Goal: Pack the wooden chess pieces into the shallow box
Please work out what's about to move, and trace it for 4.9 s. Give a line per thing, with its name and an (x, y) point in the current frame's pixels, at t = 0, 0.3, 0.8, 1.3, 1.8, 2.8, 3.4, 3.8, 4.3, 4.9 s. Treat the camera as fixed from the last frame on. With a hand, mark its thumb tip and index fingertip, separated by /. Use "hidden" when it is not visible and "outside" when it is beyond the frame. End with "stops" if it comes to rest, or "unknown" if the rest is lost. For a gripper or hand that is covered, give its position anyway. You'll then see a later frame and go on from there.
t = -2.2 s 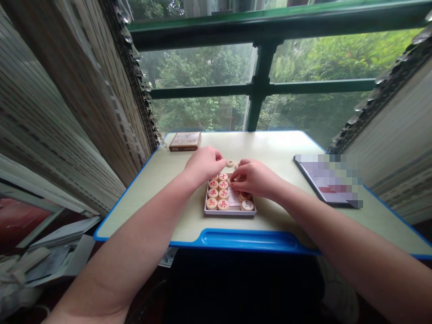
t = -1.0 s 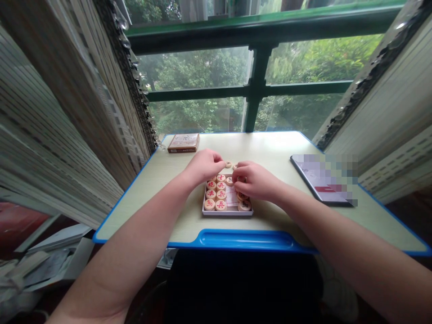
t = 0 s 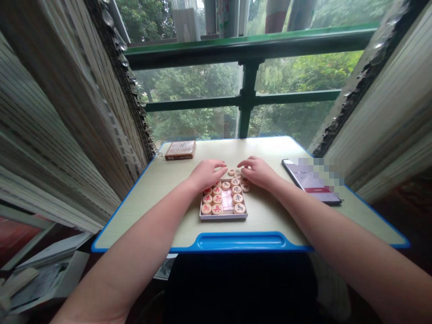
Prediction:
round wooden chess piece: (240, 171) (241, 170) (240, 162) (233, 164) (235, 169) (225, 181) (253, 179) (252, 178) (237, 166) (233, 169)
left hand: (227, 169)/(226, 169) (227, 169)/(225, 173) (230, 162)/(227, 166) (235, 161)/(232, 170) (228, 166)/(228, 173) (226, 170)/(226, 177) (222, 174)/(224, 172) (221, 175)/(226, 174) (234, 171)/(234, 171) (234, 167)/(233, 170)
right hand: (245, 167)/(238, 166) (245, 168)/(241, 167) (239, 165)/(237, 157) (232, 170)/(228, 160) (234, 171)/(232, 168) (224, 185)/(222, 182) (255, 173)/(250, 170) (253, 182)/(248, 179) (237, 171)/(235, 166) (234, 173)/(235, 167)

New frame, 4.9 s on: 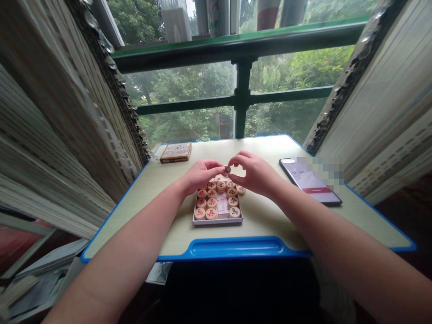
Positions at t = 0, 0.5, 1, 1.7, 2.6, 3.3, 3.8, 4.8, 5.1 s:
round wooden chess piece: (227, 170) (226, 174) (223, 193) stops
round wooden chess piece: hidden hidden hidden hidden hidden (227, 175) (229, 174) (219, 183) (219, 184)
left hand: (228, 169)/(228, 172) (222, 171)/(225, 172) (210, 176)/(221, 173) (207, 177)/(221, 174) (206, 175)/(219, 173) (220, 187)/(224, 184) (223, 188)/(223, 184) (215, 177)/(219, 177) (215, 178)/(219, 176)
right hand: (228, 174)/(229, 168) (225, 179)/(226, 173) (221, 197)/(221, 191) (222, 198)/(221, 200) (223, 184)/(220, 186) (233, 171)/(227, 173) (233, 170)/(229, 172) (221, 193)/(218, 193) (220, 194)/(218, 195)

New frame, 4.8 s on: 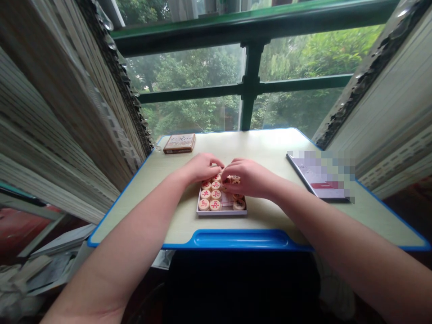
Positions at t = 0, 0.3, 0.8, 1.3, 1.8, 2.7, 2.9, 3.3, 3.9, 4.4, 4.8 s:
round wooden chess piece: hidden hidden hidden (217, 169) (216, 168) (212, 168) (209, 164) (228, 159) (231, 159) stops
left hand: (219, 169)/(223, 169) (220, 170)/(224, 169) (221, 169)/(223, 169) (219, 163)/(218, 166) (219, 163)/(217, 166) (215, 164)/(212, 164) (215, 164)/(213, 162) (230, 164)/(228, 155) (234, 161)/(230, 164) (234, 163)/(231, 164) (231, 165)/(231, 163)
right hand: (226, 185)/(222, 185) (225, 186)/(223, 187) (227, 188)/(223, 188) (226, 188)/(225, 188) (226, 189)/(226, 188) (228, 178)/(226, 179) (230, 171)/(227, 174) (233, 162)/(228, 155) (232, 162)/(231, 158) stops

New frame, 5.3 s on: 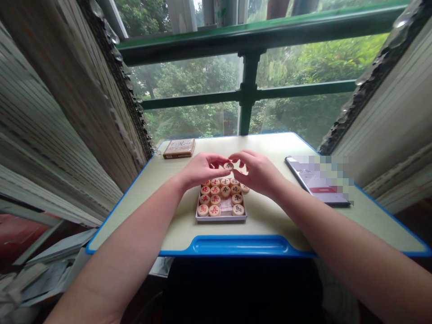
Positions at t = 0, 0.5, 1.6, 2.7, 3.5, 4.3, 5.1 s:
round wooden chess piece: (229, 167) (225, 194) (227, 200) stops
left hand: (232, 173)/(231, 164) (228, 200)/(227, 190) (228, 206)/(219, 206) (229, 204)/(219, 208) (230, 203)/(220, 207) (225, 170)/(216, 178) (219, 172)/(218, 174)
right hand: (235, 170)/(229, 162) (242, 161)/(236, 159) (240, 163)/(236, 165) (240, 164)/(234, 165) (241, 173)/(241, 173) (246, 167)/(243, 169) (247, 168)/(245, 166)

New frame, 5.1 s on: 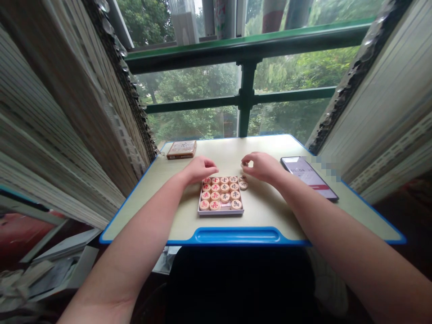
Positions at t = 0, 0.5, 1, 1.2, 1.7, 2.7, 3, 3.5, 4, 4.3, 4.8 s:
left hand: (218, 171)/(218, 173) (221, 171)/(220, 174) (221, 172)/(219, 175) (220, 172)/(219, 175) (219, 171)/(218, 174) (218, 172)/(216, 174) (220, 174)/(219, 176) (220, 174)/(220, 176) (218, 176)/(218, 178) (210, 175)/(211, 177) (208, 171)/(208, 172)
right hand: (244, 167)/(242, 166) (223, 195)/(227, 192) (222, 198)/(228, 196) (224, 198)/(227, 197) (225, 188)/(221, 188) (228, 188)/(224, 189) (241, 175)/(237, 175) (244, 185)/(238, 180) (238, 177)/(239, 175) (236, 179)/(238, 178) (233, 174)/(234, 175)

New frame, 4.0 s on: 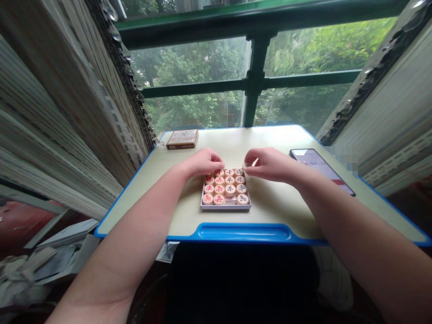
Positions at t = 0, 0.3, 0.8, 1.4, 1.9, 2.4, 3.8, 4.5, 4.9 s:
shallow white box: (226, 190) (226, 190) (226, 189) (229, 179) stops
round wooden chess piece: (248, 169) (249, 169) (250, 169) (251, 169) (239, 170) (238, 163) (234, 180) stops
left hand: (223, 167)/(222, 171) (215, 167)/(215, 169) (212, 162)/(212, 163) (211, 153)/(210, 155) (230, 162)/(227, 163) (237, 166)/(232, 170) (225, 176)/(230, 178) (231, 179)/(235, 178) (230, 178)/(234, 181)
right hand: (246, 170)/(246, 167) (243, 171)/(245, 170) (240, 166)/(241, 167) (240, 156)/(242, 157) (236, 175)/(237, 169) (236, 170)/(237, 164) (239, 185)/(233, 179) (242, 186)/(233, 188) (236, 183)/(233, 185)

